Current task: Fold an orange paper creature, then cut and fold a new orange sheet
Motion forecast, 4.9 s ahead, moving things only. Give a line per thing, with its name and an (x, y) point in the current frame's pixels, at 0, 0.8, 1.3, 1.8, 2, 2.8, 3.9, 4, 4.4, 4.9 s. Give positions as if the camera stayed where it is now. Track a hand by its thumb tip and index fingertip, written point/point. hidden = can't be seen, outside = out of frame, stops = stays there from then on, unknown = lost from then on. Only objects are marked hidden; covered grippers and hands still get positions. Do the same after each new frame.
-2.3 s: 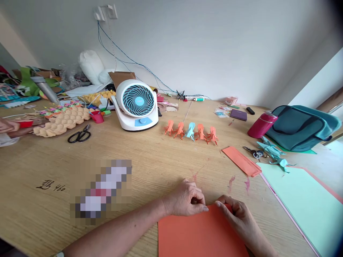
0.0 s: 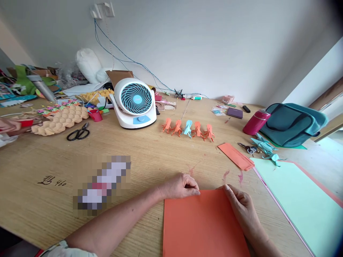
orange paper sheet: (203, 225) (207, 221) (208, 219) (208, 218) (208, 215) (208, 214) (210, 208) stops
left hand: (201, 195)/(196, 198) (197, 189)/(194, 194) (196, 189)/(195, 193) (195, 187)/(193, 191) (193, 184)/(190, 188) (193, 183)/(190, 188) (192, 172)/(187, 180) stops
right hand: (222, 188)/(223, 203) (224, 188)/(231, 203) (226, 188)/(227, 201) (224, 189)/(226, 203) (224, 188)/(226, 201) (222, 190)/(226, 200) (230, 186)/(231, 202) (229, 186)/(229, 200) (229, 186)/(223, 188) (231, 184)/(224, 187)

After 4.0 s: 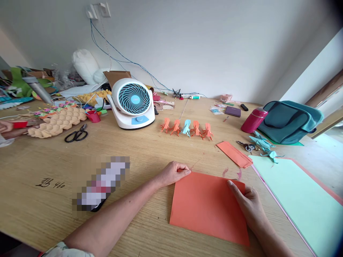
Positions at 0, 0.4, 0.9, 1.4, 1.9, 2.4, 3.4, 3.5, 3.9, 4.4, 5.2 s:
orange paper sheet: (209, 206) (209, 208) (209, 207) (209, 207) (209, 207) (210, 207) (212, 201) (212, 199) (212, 194) (214, 187) (223, 178)
left hand: (191, 172)/(186, 179) (191, 173)/(186, 180) (191, 173)/(186, 180) (191, 172)/(186, 180) (191, 173)/(187, 179) (191, 174)/(187, 180) (190, 168)/(185, 173) (191, 169)/(182, 173) (189, 166)/(181, 170) (191, 168)/(183, 173) (192, 172)/(181, 176)
right hand: (228, 184)/(228, 198) (228, 183)/(222, 186) (230, 182)/(223, 185) (228, 183)/(223, 185) (230, 182)/(224, 185) (231, 183)/(224, 184) (239, 179)/(232, 185) (239, 180)/(233, 185) (232, 183)/(233, 191) (235, 180)/(235, 189) (245, 177)/(241, 181)

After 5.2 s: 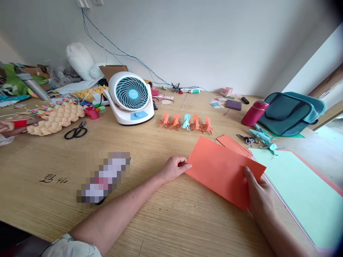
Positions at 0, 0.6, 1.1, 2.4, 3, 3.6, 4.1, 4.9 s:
orange paper sheet: (223, 171) (220, 171) (218, 170) (216, 164) (215, 163) (216, 161) (217, 160) (219, 159)
right hand: (244, 169)/(241, 173) (238, 169)/(234, 169) (233, 171)/(228, 174) (230, 172)/(227, 179) (228, 174)/(225, 182) (232, 171)/(231, 181) (232, 170)/(231, 180) (229, 171)/(232, 184)

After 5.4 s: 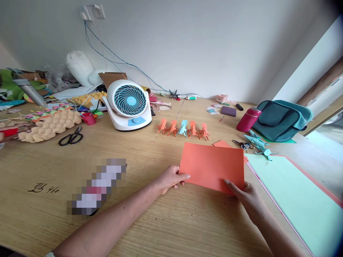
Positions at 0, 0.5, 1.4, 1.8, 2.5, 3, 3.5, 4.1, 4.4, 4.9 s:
orange paper sheet: (212, 166) (210, 169) (208, 165) (205, 163) (210, 176) (215, 178) (218, 181) (215, 180) (212, 178) (208, 174)
left hand: (193, 178)/(188, 178) (192, 178)/(189, 178) (193, 176)/(186, 176) (191, 172)/(184, 172) (202, 183)/(198, 180) (198, 178)/(192, 169) (202, 193)/(203, 190) (199, 192)/(199, 195) (196, 188)/(198, 192) (193, 183)/(194, 187)
right hand: (225, 181)/(225, 188) (225, 179)/(222, 180) (237, 175)/(238, 164) (229, 181)/(226, 176) (216, 187)/(209, 183) (213, 190)/(205, 187) (212, 192)/(205, 187) (209, 195)/(201, 190) (215, 193)/(209, 189) (224, 187)/(219, 183)

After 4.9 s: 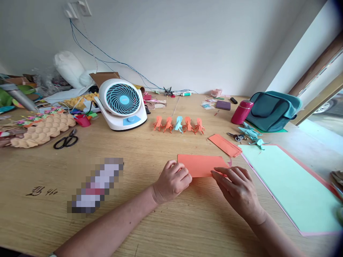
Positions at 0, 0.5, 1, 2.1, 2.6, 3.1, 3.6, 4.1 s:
right hand: (218, 177)/(213, 174) (229, 178)/(221, 174) (236, 176)/(227, 173) (238, 174)/(229, 169) (239, 173)/(231, 168) (238, 174)/(231, 170) (239, 173)/(231, 168) (224, 177)/(219, 168)

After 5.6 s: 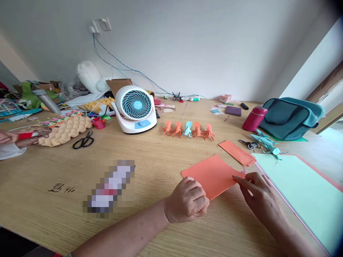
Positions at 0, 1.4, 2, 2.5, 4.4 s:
orange paper sheet: (211, 176) (214, 177) (215, 185) (208, 195) (203, 185)
large white-handled scissors: hidden hidden hidden outside (339, 204)
left hand: (204, 200)/(205, 204) (195, 177)/(192, 164) (202, 178)/(206, 170) (198, 181)/(203, 176) (199, 181)/(202, 174)
right hand: (241, 184)/(234, 178) (230, 188)/(222, 179) (236, 190)/(227, 178) (230, 198)/(217, 190) (302, 193)/(303, 199)

